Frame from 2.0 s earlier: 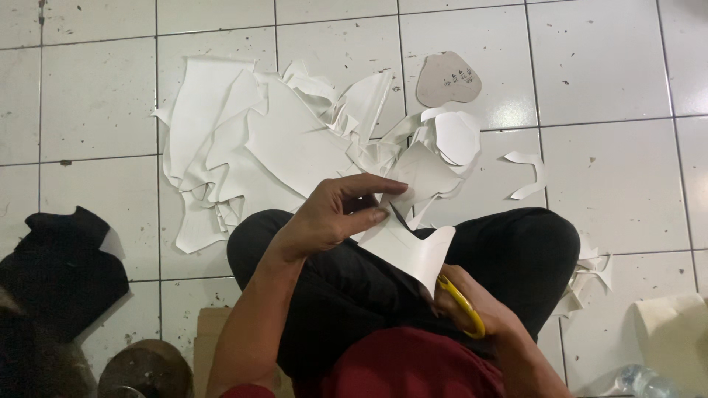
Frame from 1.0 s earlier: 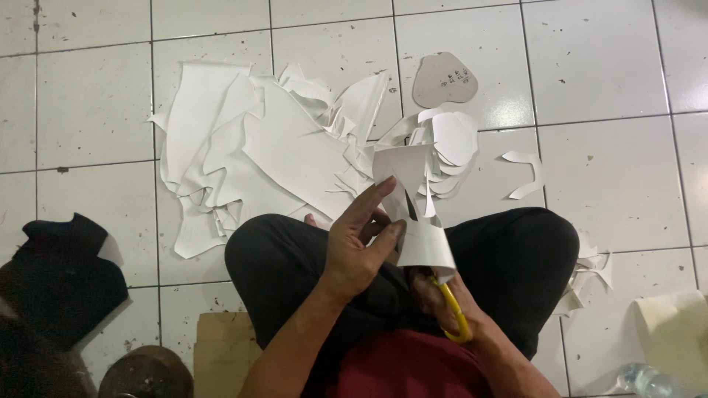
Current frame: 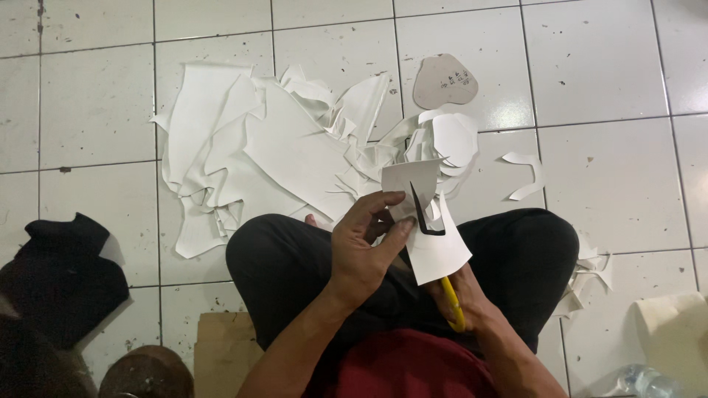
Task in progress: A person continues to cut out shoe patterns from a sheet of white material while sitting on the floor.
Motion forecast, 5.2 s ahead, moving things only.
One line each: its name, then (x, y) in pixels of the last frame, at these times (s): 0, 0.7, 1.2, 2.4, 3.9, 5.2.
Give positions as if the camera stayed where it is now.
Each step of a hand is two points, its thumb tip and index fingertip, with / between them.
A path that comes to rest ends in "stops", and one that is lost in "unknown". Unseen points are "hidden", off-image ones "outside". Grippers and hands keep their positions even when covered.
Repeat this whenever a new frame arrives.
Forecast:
yellow-handled scissors: (440, 271) (438, 266) (437, 253) (428, 255) (414, 254) (417, 252)
small white material piece: (420, 221) (420, 238) (426, 253) (349, 176) (358, 172) (365, 167)
left hand: (411, 228)/(402, 198) (405, 229)/(400, 203) (412, 236)/(414, 215) (386, 199)/(386, 189) (386, 201)/(383, 188) (389, 205)/(387, 179)
right hand: (411, 278)/(412, 283) (421, 276)/(424, 284) (424, 271)/(427, 282) (421, 282)/(409, 280) (403, 268)/(401, 285) (407, 269)/(404, 287)

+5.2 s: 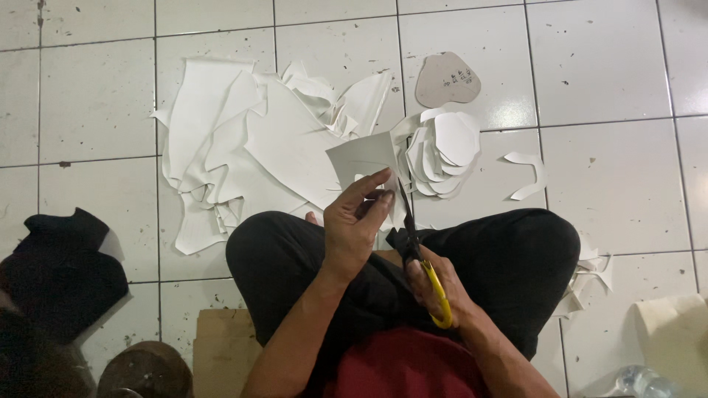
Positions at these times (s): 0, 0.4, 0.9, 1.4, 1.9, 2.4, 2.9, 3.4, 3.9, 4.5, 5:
yellow-handled scissors: (418, 251) (424, 248) (421, 250) (430, 243) (430, 247) (427, 251) (414, 252) (420, 249) (414, 250) (420, 245) (423, 245)
small white material piece: (367, 166) (379, 171) (374, 172) (384, 179) (380, 172) (377, 168) (362, 161) (375, 164) (374, 169) (387, 174) (393, 183)
left hand: (391, 203)/(390, 178) (407, 212)/(404, 188) (400, 208)/(395, 186) (413, 216)/(410, 193) (400, 218)/(398, 190) (388, 219)/(392, 187) (385, 199)/(373, 172) (398, 210)/(389, 179) (385, 199)/(367, 172) (396, 209)/(383, 182) (403, 214)/(390, 183)
right hand: (409, 269)/(405, 286) (413, 261)/(406, 272) (411, 266)/(406, 279) (419, 258)/(410, 267) (421, 264)/(418, 274) (419, 265)/(416, 278) (403, 273)/(400, 280) (412, 267)/(406, 271) (402, 270)/(403, 279) (409, 260)/(402, 268) (414, 260)/(405, 266)

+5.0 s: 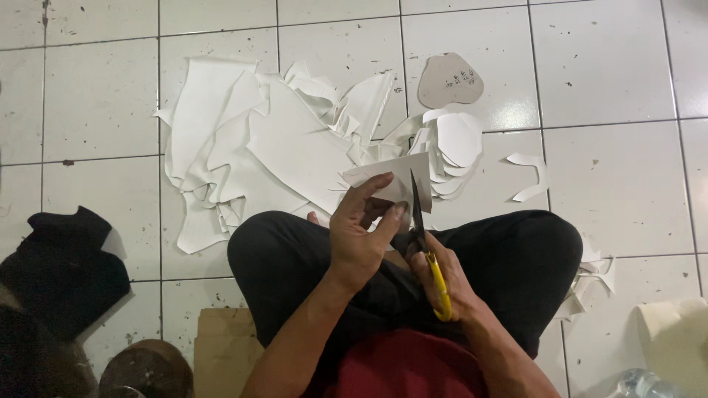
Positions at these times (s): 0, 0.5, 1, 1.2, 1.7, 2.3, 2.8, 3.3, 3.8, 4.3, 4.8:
yellow-handled scissors: (425, 245) (429, 252) (431, 261) (428, 261) (425, 254) (422, 261) (426, 253) (428, 250) (437, 229) (506, 134) (510, 147)
small white material piece: (396, 184) (397, 191) (396, 200) (392, 199) (404, 208) (402, 206) (408, 220) (387, 232) (382, 224) (350, 237) (348, 228)
U-shaped white cutout: (538, 176) (538, 176) (538, 176) (538, 176) (538, 176) (538, 176) (538, 176) (538, 176) (538, 176) (478, 151) (477, 158)
left hand: (405, 214)/(392, 184) (399, 221)/(389, 180) (390, 230)/(399, 189) (382, 214)/(391, 185) (395, 219)/(394, 182) (399, 216)/(394, 183) (410, 222)/(399, 204) (394, 230)/(402, 208) (383, 232)/(384, 200) (345, 247)/(346, 224) (356, 227)/(361, 212)
right hand: (416, 260)/(407, 267) (421, 270)/(417, 279) (423, 280)/(431, 289) (421, 281)/(427, 289) (417, 278)/(414, 280) (410, 273)/(405, 278) (412, 261)/(409, 280) (420, 272)/(416, 274) (427, 243)/(427, 252) (492, 170)/(517, 156) (504, 175)/(514, 175)

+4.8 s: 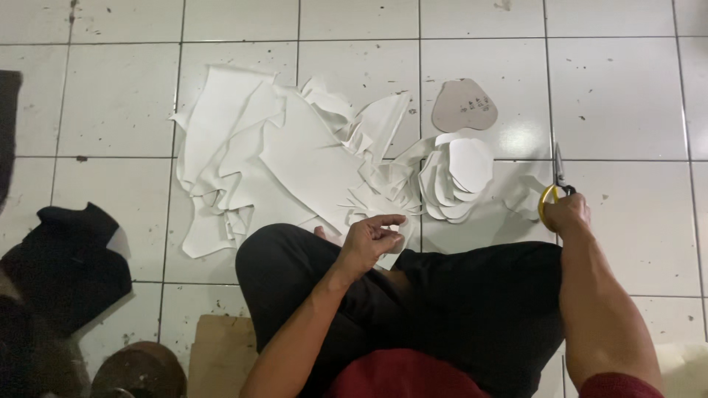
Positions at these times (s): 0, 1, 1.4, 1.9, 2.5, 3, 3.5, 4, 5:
yellow-handled scissors: (559, 188) (491, 215) (487, 222) (491, 220) (495, 221) (494, 222) (520, 228) (578, 242) (482, 299)
small white material piece: (396, 241) (272, 236) (233, 259) (249, 278) stops
U-shaped white cutout: (529, 195) (271, 233) (216, 257) (231, 263) stops
large white material sheet: (308, 158) (308, 158) (308, 158) (308, 158) (308, 158) (386, 148) (470, 241) (473, 274) (568, 229)
left hand: (402, 241)/(408, 228) (294, 222)/(280, 191) (265, 277)/(232, 263) (390, 230)/(377, 204) (356, 197)/(323, 167) (368, 154)/(352, 150) (418, 234)/(425, 225) (396, 228)/(428, 231) (409, 224)/(405, 213)
right hand: (548, 215)/(557, 217) (467, 233)/(477, 235) (463, 243)/(476, 242) (469, 238)/(479, 240) (474, 237)/(482, 241) (480, 232)/(481, 241) (488, 244)/(495, 244) (521, 280)/(545, 258) (477, 322)/(457, 313)

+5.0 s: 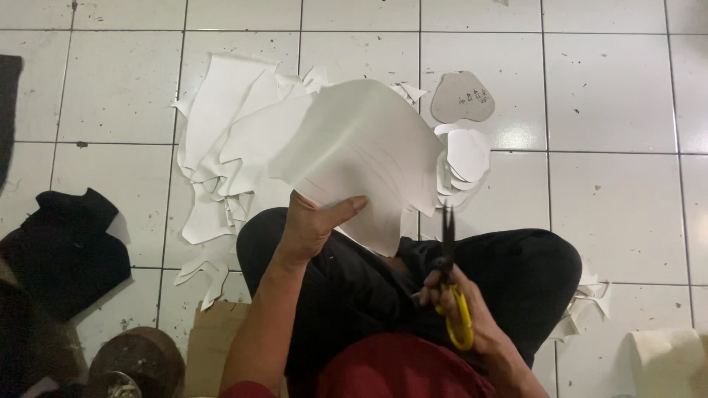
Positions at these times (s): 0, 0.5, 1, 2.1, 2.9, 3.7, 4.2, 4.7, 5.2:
yellow-handled scissors: (449, 276) (430, 280) (427, 282) (419, 276) (427, 273) (429, 264) (429, 265) (436, 259) (444, 246)
large white material sheet: (365, 155) (397, 188) (382, 183) (382, 181) (388, 178) (404, 175) (391, 175) (417, 192) (401, 203)
left hand: (367, 209)/(362, 198) (384, 226)/(383, 211) (380, 226)/(380, 204) (367, 217)/(326, 161) (382, 233)/(365, 186) (389, 237)/(391, 189) (384, 224)/(387, 193) (397, 236)/(400, 198) (409, 233)/(419, 216)
right hand: (444, 298)/(428, 292) (423, 299)/(413, 294) (415, 298)/(421, 309) (410, 301)/(406, 300) (415, 290)/(415, 298) (416, 287)/(401, 268) (417, 281)/(413, 291) (424, 270)/(426, 284) (436, 259)/(430, 280)

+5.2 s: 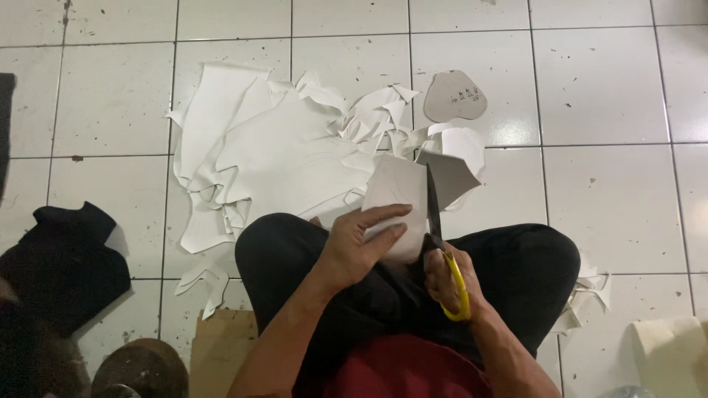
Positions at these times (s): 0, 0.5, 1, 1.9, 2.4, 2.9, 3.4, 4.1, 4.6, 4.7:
yellow-handled scissors: (440, 245) (429, 268) (429, 268) (436, 263) (432, 265) (434, 266) (434, 262) (453, 247) (462, 222) (455, 225)
large white material sheet: (395, 205) (389, 213) (385, 214) (407, 226) (412, 234) (419, 243) (389, 231) (379, 205) (415, 223) (418, 229)
left hand: (404, 234)/(414, 216) (392, 232)/(398, 198) (388, 229)/(392, 212) (404, 225)/(404, 207) (405, 224)/(408, 208) (418, 233)/(416, 210) (386, 235)/(405, 209) (367, 193)/(365, 175) (422, 261)/(406, 206) (432, 257)/(424, 210)
right hand: (433, 258)/(428, 280) (427, 291)/(418, 293) (422, 285)/(424, 295) (416, 274)/(414, 278) (410, 279)/(412, 285) (413, 279)/(412, 287) (429, 281)/(425, 287) (446, 257)/(441, 270) (437, 235)/(441, 246) (430, 241)/(436, 249)

